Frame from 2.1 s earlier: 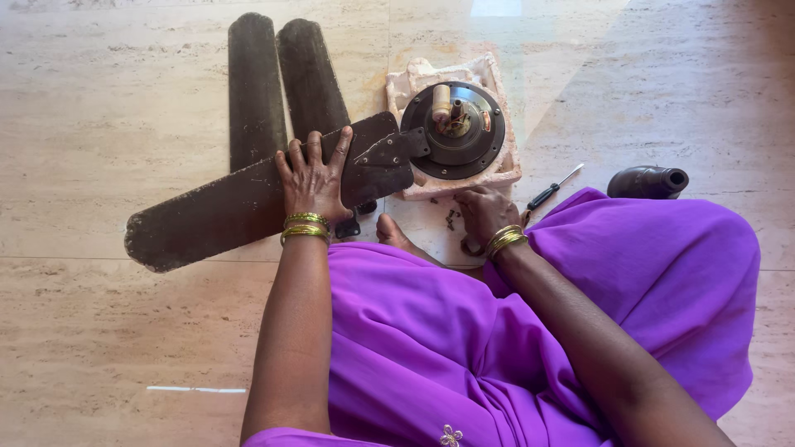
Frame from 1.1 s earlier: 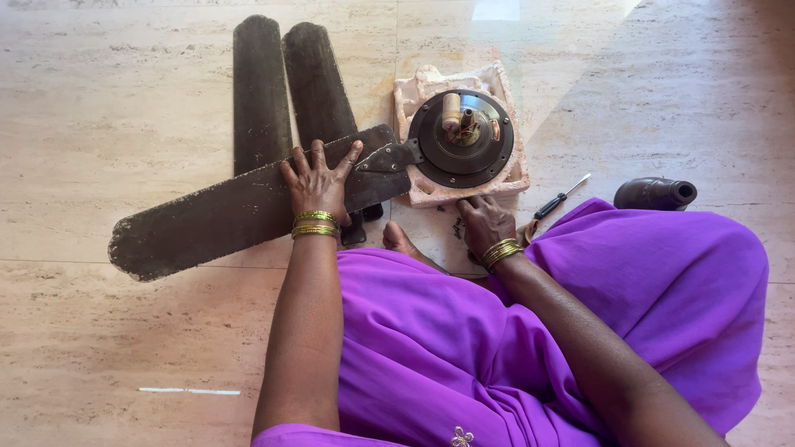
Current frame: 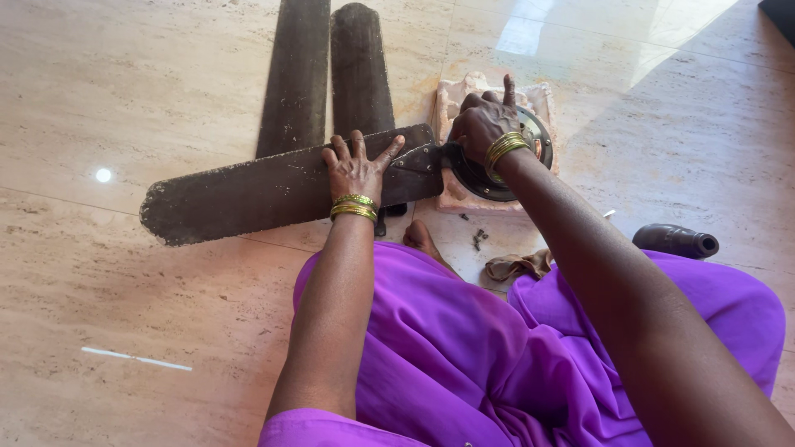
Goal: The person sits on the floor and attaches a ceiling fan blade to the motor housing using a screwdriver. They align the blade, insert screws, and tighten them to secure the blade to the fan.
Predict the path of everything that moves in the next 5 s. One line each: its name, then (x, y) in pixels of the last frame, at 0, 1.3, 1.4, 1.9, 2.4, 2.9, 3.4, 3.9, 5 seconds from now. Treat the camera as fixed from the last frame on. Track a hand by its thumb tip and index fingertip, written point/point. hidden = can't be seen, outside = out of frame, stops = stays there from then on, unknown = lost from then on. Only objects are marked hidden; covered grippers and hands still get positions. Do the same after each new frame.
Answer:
right hand: (460, 139)/(451, 141) (460, 139)/(452, 141) (459, 138)/(451, 141) (460, 138)/(451, 138) (460, 139)/(451, 139) (457, 138)/(455, 139) (459, 143)/(459, 142) (475, 196)/(475, 195) (470, 232)/(467, 227)

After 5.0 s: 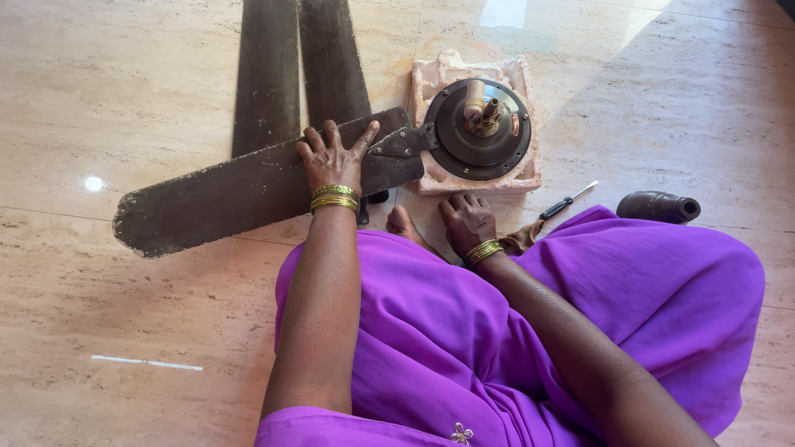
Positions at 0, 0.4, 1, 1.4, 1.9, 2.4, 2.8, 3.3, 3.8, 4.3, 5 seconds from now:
right hand: (450, 214)/(446, 210) (450, 213)/(440, 203) (440, 139)/(438, 140) (432, 138)/(432, 136) (434, 134)/(434, 132) (432, 138)/(434, 136) (434, 139)/(436, 139) (436, 139)/(439, 138) (429, 151)/(439, 139) (436, 145)/(441, 137) (438, 132)/(440, 132)

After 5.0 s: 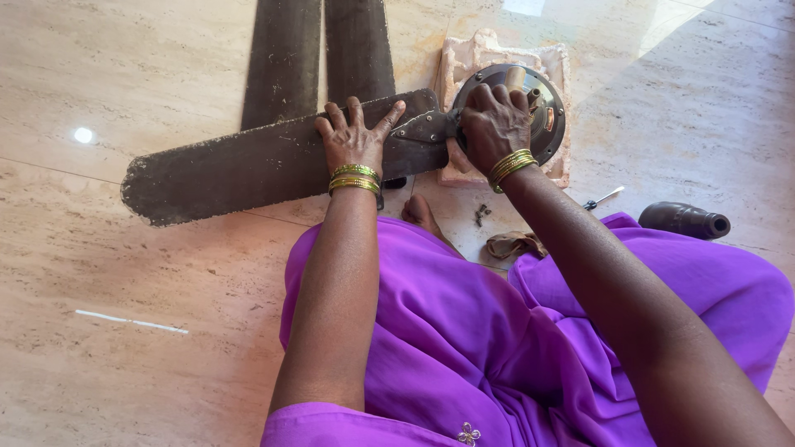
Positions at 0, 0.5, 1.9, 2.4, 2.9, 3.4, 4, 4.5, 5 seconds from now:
left hand: (363, 163)/(402, 105) (362, 161)/(397, 111) (362, 180)/(394, 112) (360, 159)/(397, 110) (357, 156)/(398, 110) (358, 149)/(397, 108) (360, 153)/(396, 107) (357, 144)/(398, 105) (353, 151)/(396, 106)

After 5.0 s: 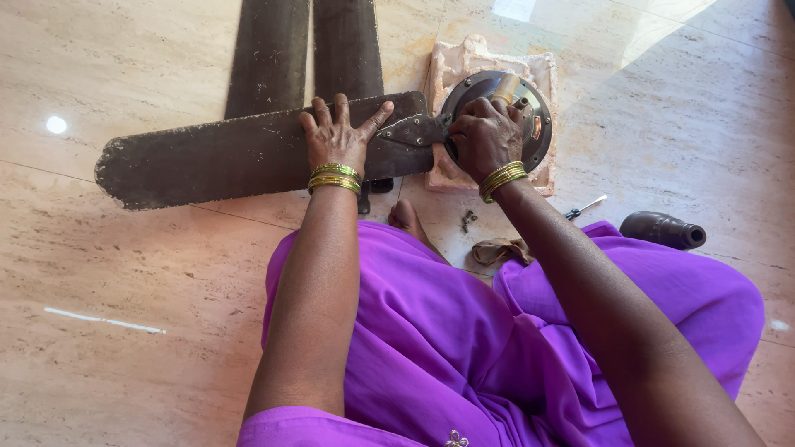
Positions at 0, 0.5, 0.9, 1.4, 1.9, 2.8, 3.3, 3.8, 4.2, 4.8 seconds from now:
left hand: (344, 147)/(391, 103) (347, 152)/(390, 103) (346, 157)/(389, 105) (344, 159)/(387, 102) (344, 158)/(384, 91) (348, 164)/(387, 95) (347, 156)/(387, 97) (347, 164)/(388, 99) (346, 155)/(388, 99) (345, 163)/(389, 102)
right hand: (454, 137)/(452, 133) (452, 137)/(449, 132) (448, 136)/(451, 131) (451, 132)/(452, 129) (451, 124)/(451, 120) (447, 131)/(452, 125) (451, 134)/(453, 128) (453, 135)/(452, 120) (458, 171)/(456, 155) (457, 207)/(454, 194)

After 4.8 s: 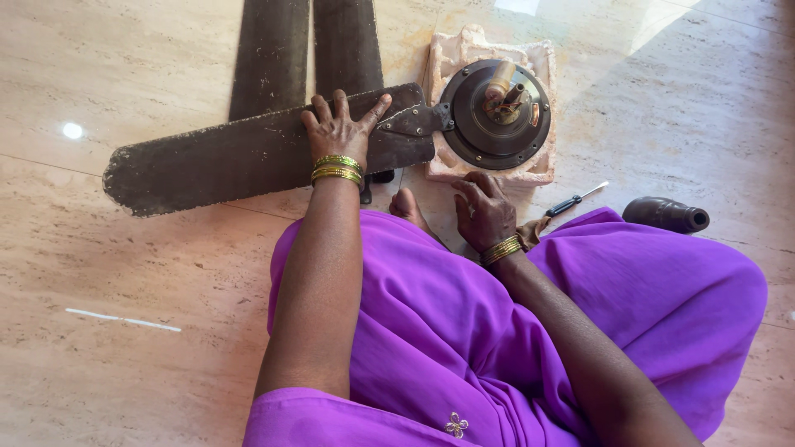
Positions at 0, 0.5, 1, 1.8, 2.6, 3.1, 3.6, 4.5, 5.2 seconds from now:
dark brown fan blade with chipped edges: (272, 153) (274, 155) (280, 155) (244, 178) (247, 169) (264, 151) (282, 142) stops
left hand: (346, 158)/(388, 96) (359, 191)/(388, 97) (364, 186)/(376, 82) (327, 176)/(300, 73) (332, 178)/(316, 72) (348, 183)/(362, 82) (361, 187)/(393, 93) stops
right hand: (457, 199)/(454, 185) (457, 199)/(453, 183) (458, 200)/(454, 184) (424, 145)/(420, 139) (404, 126)/(402, 127) (455, 187)/(454, 181) (455, 199)/(452, 190) (450, 199)/(447, 192) (469, 174)/(467, 168)

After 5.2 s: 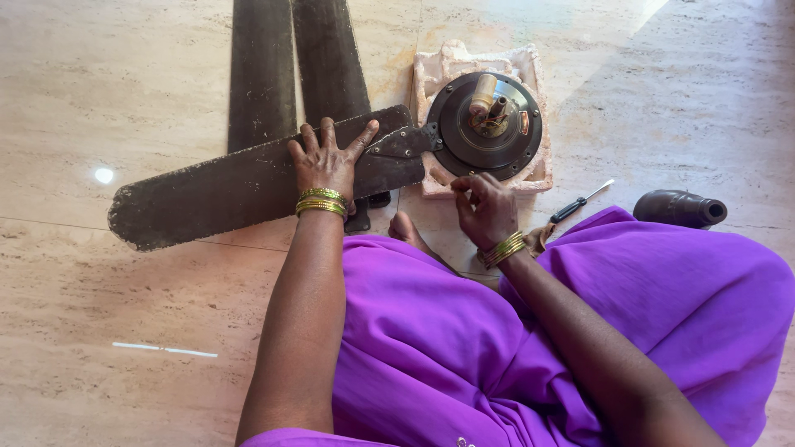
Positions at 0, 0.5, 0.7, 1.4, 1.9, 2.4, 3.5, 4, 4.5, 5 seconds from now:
left hand: (349, 215)/(376, 122) (334, 173)/(374, 124) (335, 166)/(374, 123) (336, 174)/(375, 123) (333, 175)/(374, 122) (334, 172)/(374, 122) (339, 180)/(376, 122) (340, 192)/(375, 125) stops
right hand: (459, 192)/(456, 187) (439, 115)/(433, 119) (442, 124)/(433, 128) (441, 123)/(435, 128) (442, 123)/(431, 126) (436, 126)/(436, 128) (442, 125)/(434, 124) (440, 126)/(433, 123) stops

